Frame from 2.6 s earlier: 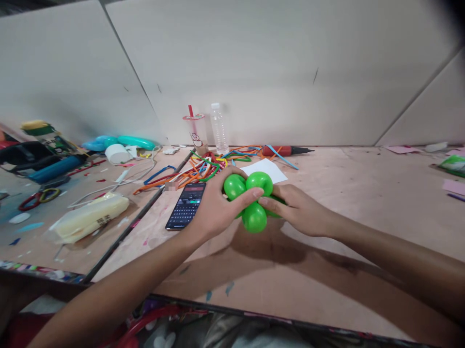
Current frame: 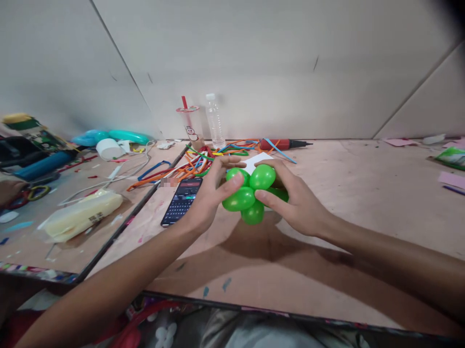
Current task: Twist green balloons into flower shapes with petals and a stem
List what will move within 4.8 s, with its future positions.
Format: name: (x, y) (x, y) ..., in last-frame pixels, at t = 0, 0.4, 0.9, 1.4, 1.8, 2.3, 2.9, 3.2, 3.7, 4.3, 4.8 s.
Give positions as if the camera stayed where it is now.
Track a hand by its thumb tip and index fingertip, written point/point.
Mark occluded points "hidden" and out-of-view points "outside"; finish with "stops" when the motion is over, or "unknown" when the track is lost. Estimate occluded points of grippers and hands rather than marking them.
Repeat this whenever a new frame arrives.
green twisted balloon flower: (252, 190) (256, 186) (257, 190) (260, 197) (261, 196) (248, 181) (250, 185) (248, 185) (248, 184) (276, 156) (265, 184)
left hand: (247, 178)/(244, 163) (249, 186)/(246, 168) (267, 202)/(254, 165) (266, 201)/(257, 182) (265, 199)/(255, 182) (245, 179)/(231, 165) (250, 187)/(236, 168) (249, 185)/(236, 169) (251, 185)/(237, 169) (272, 200)/(266, 211) (265, 208)/(250, 207)
right hand: (255, 192)/(254, 167) (266, 184)/(265, 169) (263, 191)/(258, 167) (262, 185)/(262, 175) (256, 188)/(259, 177) unknown

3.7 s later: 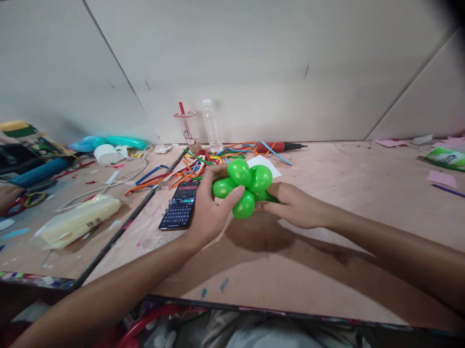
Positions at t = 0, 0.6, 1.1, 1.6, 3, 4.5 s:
green twisted balloon flower: (243, 186) (269, 158) (260, 185) (268, 226) (257, 216) (261, 234)
left hand: (246, 186)/(232, 171) (266, 200)/(261, 211) (260, 208)/(246, 208) (253, 194)/(262, 206) (267, 219)/(253, 199) (265, 220)/(261, 200)
right hand: (254, 204)/(249, 203) (266, 177)/(263, 181) (269, 187)/(255, 195) (284, 218)/(267, 221) (269, 212)/(251, 192) (262, 211)/(249, 202)

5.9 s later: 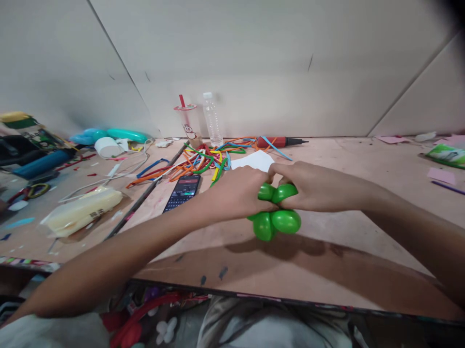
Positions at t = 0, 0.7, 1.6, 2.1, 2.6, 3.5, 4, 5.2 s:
green twisted balloon flower: (275, 211) (266, 199) (280, 187) (266, 171) (253, 168) (246, 180) (246, 180) (254, 195)
left hand: (274, 205)/(265, 195) (264, 198)/(260, 189) (267, 171)/(270, 167) (259, 180)/(268, 167) (245, 173)/(238, 152) (250, 202)/(249, 157) (243, 194)/(239, 158) (247, 209)/(264, 171)
right hand: (284, 196)/(274, 192) (280, 188)/(268, 180) (276, 179)/(279, 179) (269, 172)/(261, 150) (268, 180)/(265, 167) (261, 187)/(260, 182) (255, 198)/(257, 187) (260, 183)/(253, 180)

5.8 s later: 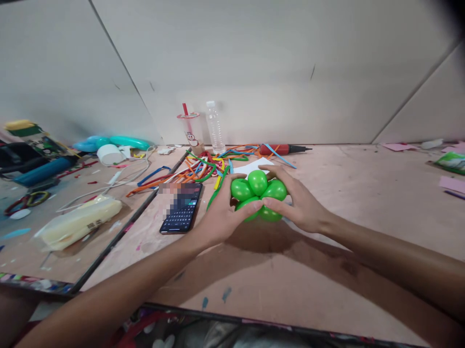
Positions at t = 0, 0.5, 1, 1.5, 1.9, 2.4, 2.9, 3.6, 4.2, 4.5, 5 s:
green twisted balloon flower: (259, 195) (258, 197) (255, 209) (255, 209) (251, 193) (251, 199) (251, 202) stops
left hand: (263, 202)/(248, 179) (265, 206)/(250, 181) (257, 203)/(250, 186) (255, 204)/(249, 186) (236, 184)/(239, 176) (259, 208)/(246, 172) (257, 205)/(250, 177) (256, 204)/(252, 181) (253, 200)/(254, 185) (253, 201)/(254, 187) (260, 205)/(250, 180)
right hand: (261, 202)/(258, 173) (261, 200)/(257, 179) (265, 201)/(254, 187) (267, 202)/(259, 192) (272, 194)/(257, 185) (261, 208)/(264, 206) (268, 206)/(266, 215) (262, 210)/(262, 216) (262, 214)/(271, 223) (263, 221)/(258, 208) (261, 213)/(264, 214)

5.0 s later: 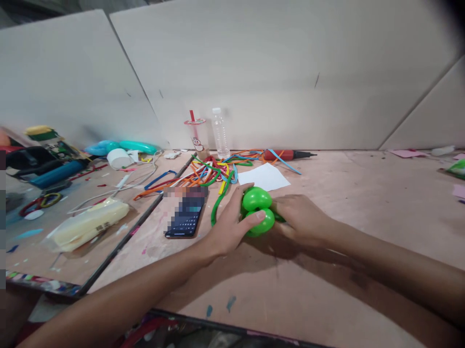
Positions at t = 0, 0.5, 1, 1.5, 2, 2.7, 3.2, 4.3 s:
green twisted balloon flower: (257, 211) (258, 203) (261, 211) (254, 197) (258, 205) (267, 208) (264, 202) (260, 203)
left hand: (265, 212)/(256, 187) (259, 207)/(249, 180) (246, 202)/(251, 196) (247, 189)/(242, 193) (258, 204)/(253, 190) (266, 211)/(258, 196) (261, 200)/(252, 193) (267, 213)/(248, 187)
right hand: (266, 220)/(269, 221) (269, 214)/(265, 206) (271, 218)/(255, 201) (270, 217)/(264, 173) (266, 215)/(257, 190) (277, 201)/(267, 184) (270, 207)/(267, 179) (268, 215)/(264, 179)

